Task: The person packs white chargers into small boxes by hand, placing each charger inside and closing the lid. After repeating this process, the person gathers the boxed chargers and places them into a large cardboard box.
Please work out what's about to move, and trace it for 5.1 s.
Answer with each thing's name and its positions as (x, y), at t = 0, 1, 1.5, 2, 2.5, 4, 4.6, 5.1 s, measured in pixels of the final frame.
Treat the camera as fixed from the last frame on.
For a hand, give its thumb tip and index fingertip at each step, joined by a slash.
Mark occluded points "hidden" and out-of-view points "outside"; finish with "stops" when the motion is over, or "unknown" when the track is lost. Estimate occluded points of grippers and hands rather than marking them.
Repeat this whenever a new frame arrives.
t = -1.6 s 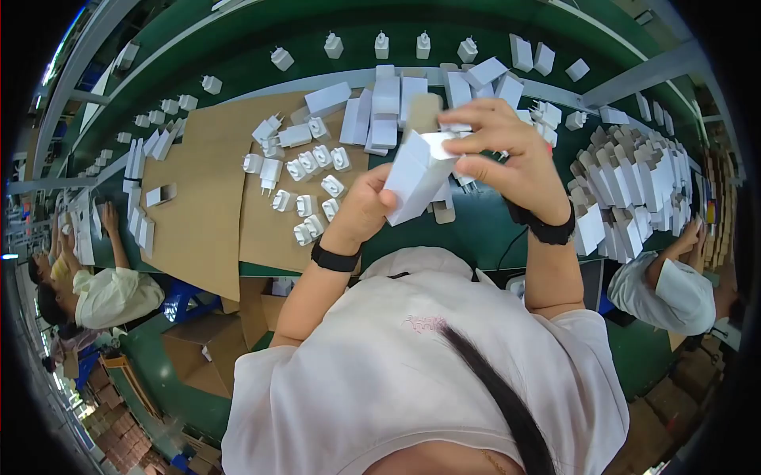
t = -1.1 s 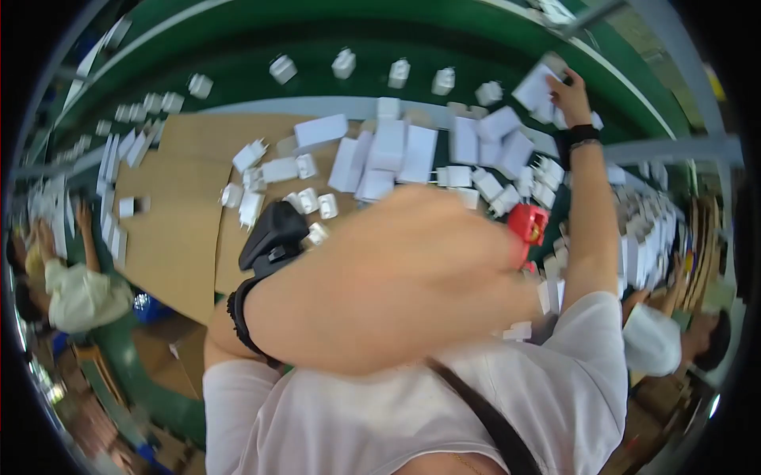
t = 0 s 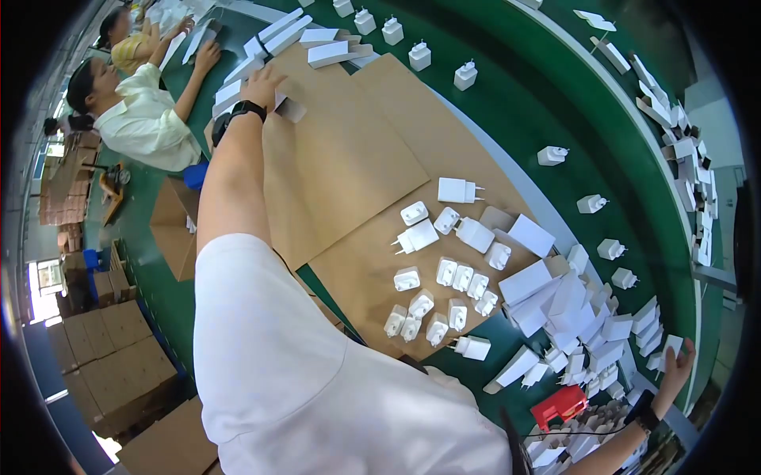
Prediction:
small white box: (285, 107) (541, 390) (549, 376) (561, 388) (644, 320) hidden (648, 344) (648, 344)
white charger: (673, 347) (583, 406) (570, 374) (549, 372) hidden hidden hidden hidden
small white box: (231, 125) (231, 125) (231, 125) (231, 125) (231, 125) (512, 291) (517, 407) (505, 396)
white charger: (623, 278) (623, 278) (623, 278) (623, 278) (623, 278) (633, 357) (594, 381) (582, 373)
left hand: (269, 93)/(283, 77) (538, 418)/(545, 385) (544, 398)/(558, 370) (551, 422)/(569, 382) (326, 166)/(312, 146) (473, 329)/(469, 292) (490, 413)/(517, 396) (486, 414)/(495, 385)
right hand: (676, 349)/(686, 339) (571, 441)/(593, 437) (568, 416)/(581, 410) (570, 442)/(616, 409) (661, 318)/(661, 312) (627, 416)/(659, 370) (560, 472)/(594, 466) (546, 462)/(576, 455)

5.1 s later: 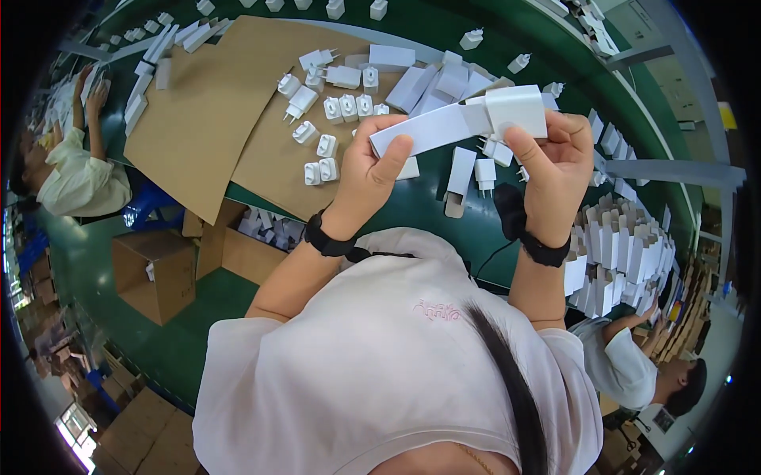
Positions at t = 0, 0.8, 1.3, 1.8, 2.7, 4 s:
small white box: (422, 131) (517, 161) (586, 132) (612, 144) stops
white charger: (509, 113) (470, 86) hidden hidden hidden hidden
small white box: hidden hidden (226, 40) (226, 40) (219, 35) (426, 169)
white charger: (553, 90) (553, 90) (553, 90) (553, 90) (627, 82) (487, 173)
left hand: (405, 139)/(405, 126) (456, 121)/(467, 136) (493, 104)/(492, 66) outside (205, 55)/(212, 37) (443, 200)/(432, 157)
right hand: (511, 135)/(541, 115) (528, 174)/(532, 156) (595, 144)/(607, 125) (585, 100)/(592, 97) (659, 116)/(655, 111) (479, 191)/(494, 174)

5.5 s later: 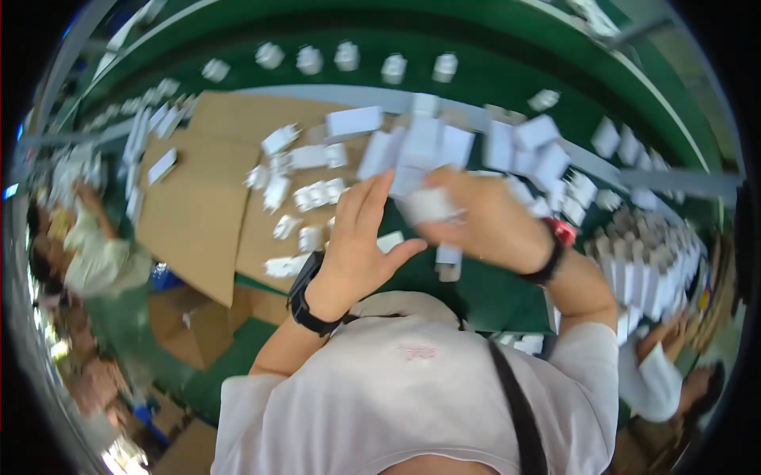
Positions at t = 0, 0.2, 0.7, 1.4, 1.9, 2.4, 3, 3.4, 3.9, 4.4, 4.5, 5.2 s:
white charger: (543, 100) (543, 100) (549, 109) (445, 272) (411, 301) (426, 278) (331, 253) (370, 276) (402, 268) (552, 197) (570, 187) (636, 150)
white charger: (430, 207) (339, 227) (231, 264) (354, 227) (362, 257) (470, 219) (350, 178) (356, 224) (376, 221) hidden hidden hidden
small white box: (162, 165) (162, 165) (162, 165) (162, 165) (162, 165) (171, 163) (259, 244) (307, 259) (350, 240) (609, 125) (597, 116) (609, 133)
left hand: (407, 236)/(395, 182) (365, 243)/(347, 211) (249, 261)/(230, 250) (360, 277)/(333, 236) (346, 320)/(311, 286) (165, 176)/(159, 159) (253, 268)/(250, 219) (310, 284)/(294, 246) (341, 276)/(333, 221) (244, 196)/(228, 177) (229, 200)/(213, 186) (157, 124)/(158, 107)
right hand: (431, 226)/(430, 184) (521, 146)/(522, 113) (551, 115)/(546, 102) (455, 283)/(426, 268) (386, 271)/(344, 269) (456, 214)/(399, 198) (272, 210)/(285, 161) (302, 286)/(304, 250) (348, 291)/(353, 202) (613, 124)/(640, 120) (600, 115)/(625, 109) (641, 129)/(637, 128)

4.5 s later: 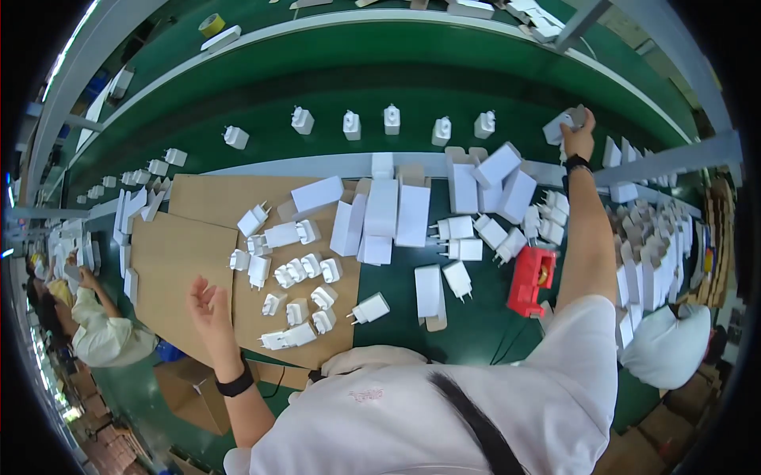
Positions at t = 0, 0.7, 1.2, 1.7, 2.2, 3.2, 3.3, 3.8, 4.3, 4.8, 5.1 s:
white charger: (550, 213) (607, 148) (434, 190) (331, 313) (394, 326) hidden hidden hidden hidden hidden hidden
small white box: (561, 125) (582, 140) stops
small white box: hidden (141, 197) (197, 230) (372, 302) (396, 278) (569, 133) stops
white charger: (485, 123) (485, 123) (485, 123) (485, 123) (485, 123) (527, 133) (525, 128) (532, 121) (541, 113) (243, 161) (243, 172)
white charger: (442, 131) (442, 131) (442, 131) (442, 131) (442, 131) (442, 131) (442, 131) (507, 133) (399, 142) (228, 185) (240, 187)
white charger: (391, 120) (391, 120) (391, 120) (391, 120) (391, 120) (391, 120) (391, 120) (452, 107) (524, 99) (188, 242) (226, 230)
left hand: (216, 286)/(199, 273) (141, 206)/(139, 188) (155, 239)/(169, 219) (350, 360)/(330, 301) (401, 350)/(378, 300) (456, 117)/(464, 78) (458, 127)/(461, 92) (482, 139)/(482, 123) (522, 105)/(517, 86) (193, 248)/(180, 230) (230, 238)/(220, 216)
right hand: (564, 123)/(587, 109) (607, 124)/(603, 124) (437, 178)/(438, 136) (344, 335)/(350, 291) (422, 371)/(443, 286) (530, 128)/(534, 111) (529, 135)/(527, 122) (504, 142)/(495, 121) (539, 124)/(548, 106) (246, 189)/(246, 159) (248, 192)/(245, 178)

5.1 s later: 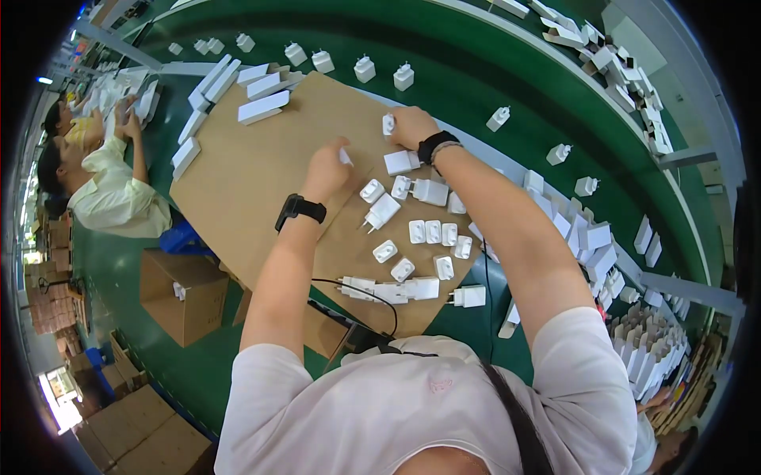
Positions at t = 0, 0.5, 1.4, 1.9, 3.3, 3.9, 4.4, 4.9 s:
white charger: (431, 114) (400, 124) stops
white charger: (586, 186) (586, 186) (640, 159) (649, 213) (499, 349) (493, 298) hidden hidden
white charger: (558, 153) (558, 153) (558, 153) (558, 153) (558, 153) (558, 153) (558, 153) (603, 185)
small white box: (184, 156) (184, 156) (183, 158) (169, 147) (448, 345) (477, 302) (632, 216) (634, 229)
small white box: hidden hidden hidden hidden (205, 173) (205, 173) (196, 167) (231, 188)
left hand: (347, 166)/(345, 139) (324, 189)/(303, 146) (175, 172)/(173, 154) (181, 146)/(170, 147) (441, 368)/(439, 331) (454, 337)/(453, 297) (199, 186)/(193, 175) (197, 196)/(201, 184)
right hand: (390, 134)/(392, 119) (592, 158)/(598, 126) (654, 163)/(650, 154) (661, 217)/(647, 200) (497, 377)/(529, 365) (493, 344)/(526, 276) (638, 208)/(642, 204) (602, 179)/(611, 174)

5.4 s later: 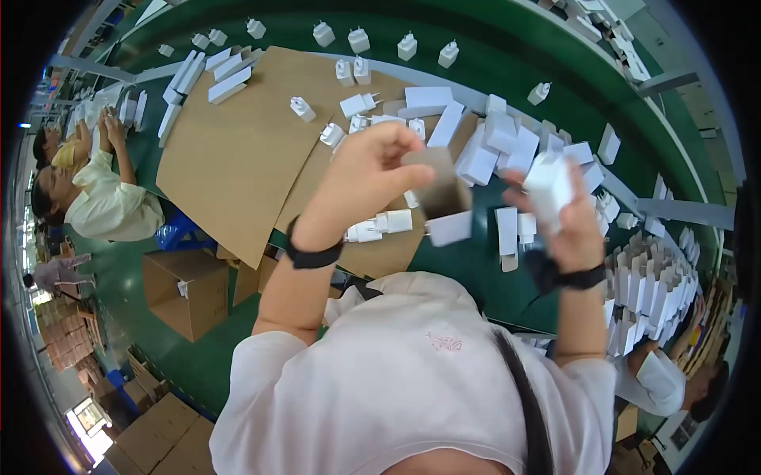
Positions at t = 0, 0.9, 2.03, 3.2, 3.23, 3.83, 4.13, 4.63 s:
white charger: (548, 188) (461, 258) hidden hidden hidden hidden hidden hidden
white charger: (539, 93) (539, 93) (539, 93) (636, 99) (637, 105) (512, 176) hidden hidden
small white box: (442, 199) (414, 266) (521, 182) (608, 152) (608, 152) (608, 152) (608, 152) hidden
small white box: hidden hidden (238, 114) (244, 86) (263, 82) (435, 267) (454, 276) (595, 126)
left hand: (426, 170)/(424, 150) (450, 278)/(423, 218) (414, 194)/(406, 145) (234, 88)/(234, 85) (245, 92)/(247, 85) (435, 239)/(395, 178) (450, 243)/(408, 185) (256, 114)/(239, 97)
right hand: (568, 213)/(550, 160) (490, 249)/(491, 240) (541, 180)/(550, 137) (636, 89)/(630, 80) (636, 94)/(626, 80) (508, 200)/(539, 196) (507, 221)/(538, 161) (607, 121)/(616, 115)

